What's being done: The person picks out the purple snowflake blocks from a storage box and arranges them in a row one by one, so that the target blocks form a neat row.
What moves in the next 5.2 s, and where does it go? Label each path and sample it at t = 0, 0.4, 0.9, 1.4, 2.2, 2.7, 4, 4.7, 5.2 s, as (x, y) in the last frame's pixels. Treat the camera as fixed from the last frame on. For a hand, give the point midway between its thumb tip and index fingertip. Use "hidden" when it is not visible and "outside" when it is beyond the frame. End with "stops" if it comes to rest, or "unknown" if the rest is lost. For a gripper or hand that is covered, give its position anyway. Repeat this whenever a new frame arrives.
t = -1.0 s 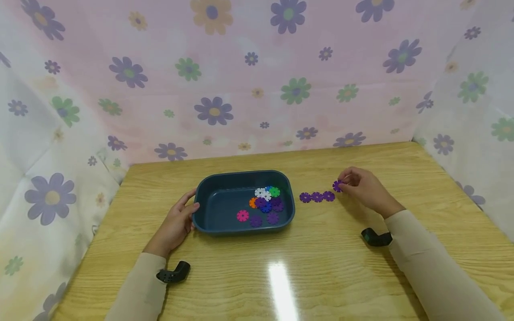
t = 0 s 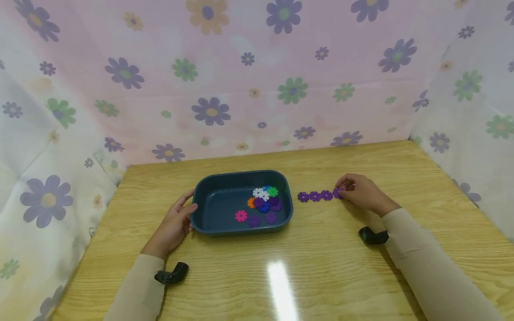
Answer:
purple snowflake block: (254, 221) (254, 221) (254, 221) (254, 221) (254, 221) (254, 221) (253, 220) (251, 210) (263, 178)
right hand: (343, 191) (343, 190) (343, 191) (343, 190) (310, 182) (277, 195) (255, 223) (254, 210) (267, 179)

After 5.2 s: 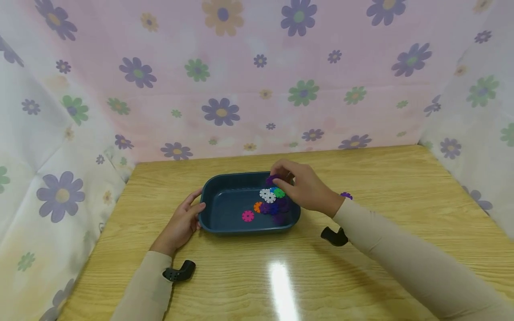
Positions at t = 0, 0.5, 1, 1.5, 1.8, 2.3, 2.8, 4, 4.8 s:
purple snowflake block: (271, 179) (321, 179) (353, 175) (354, 181) (355, 183) (358, 187) (360, 190) (360, 195) (359, 196)
right hand: (277, 181) (328, 180) (360, 176) (361, 181) (362, 182) (365, 187) (367, 190) stops

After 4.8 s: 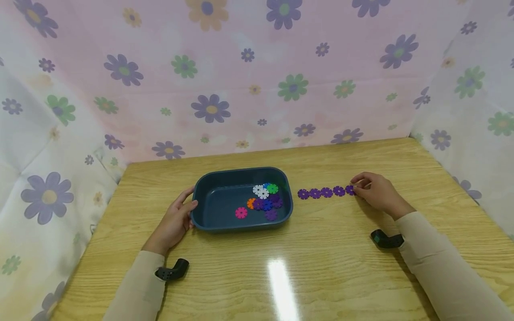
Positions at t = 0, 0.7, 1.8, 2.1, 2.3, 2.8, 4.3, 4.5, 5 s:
purple snowflake block: (259, 204) (259, 204) (259, 204) (259, 204) (259, 204) (256, 202) (303, 184) (317, 178) (343, 170)
right hand: (358, 187) (344, 177) (273, 196) (262, 203) (259, 204) (258, 207) (307, 187) (321, 178) (347, 168)

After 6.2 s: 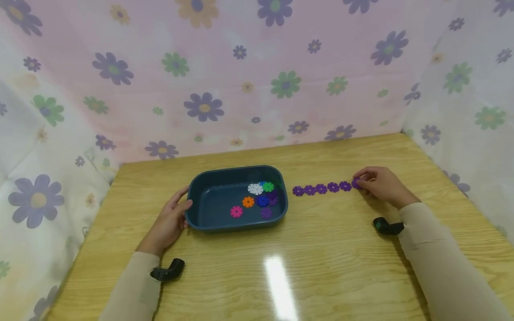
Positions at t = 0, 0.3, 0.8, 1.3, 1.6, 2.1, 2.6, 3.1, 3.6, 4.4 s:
right hand: (360, 181) (359, 180) (359, 181) (359, 177) (353, 172) (325, 181) (280, 183) (256, 190) (261, 193) (261, 205)

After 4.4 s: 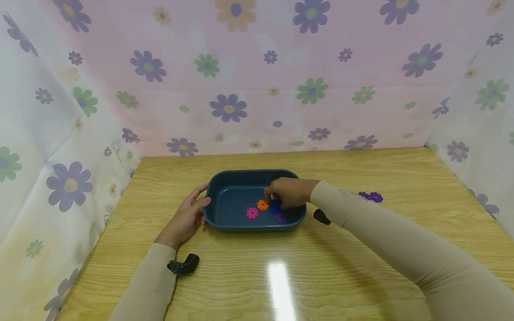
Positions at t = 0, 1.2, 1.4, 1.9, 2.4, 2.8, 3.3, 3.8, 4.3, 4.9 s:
purple snowflake block: (281, 218) (278, 214) (277, 213) (274, 209) (273, 205) (269, 194) (310, 184) (355, 179) (380, 177) (390, 190)
right hand: (278, 209) (281, 216) (281, 215) (278, 212) (276, 209) (274, 194) (318, 183) (362, 178) (387, 175) (395, 188)

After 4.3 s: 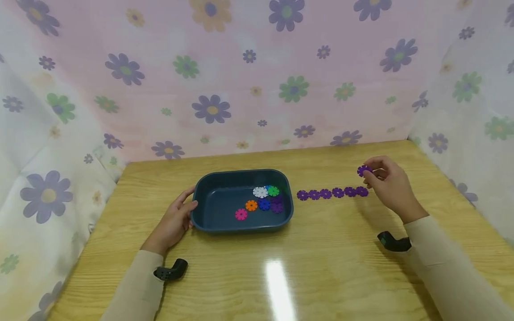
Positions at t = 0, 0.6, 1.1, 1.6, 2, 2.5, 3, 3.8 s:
purple snowflake block: (363, 171) (374, 184) (375, 189) stops
right hand: (370, 169) (379, 182) (379, 187) (379, 187) (379, 186) (380, 186) (379, 181) (293, 178)

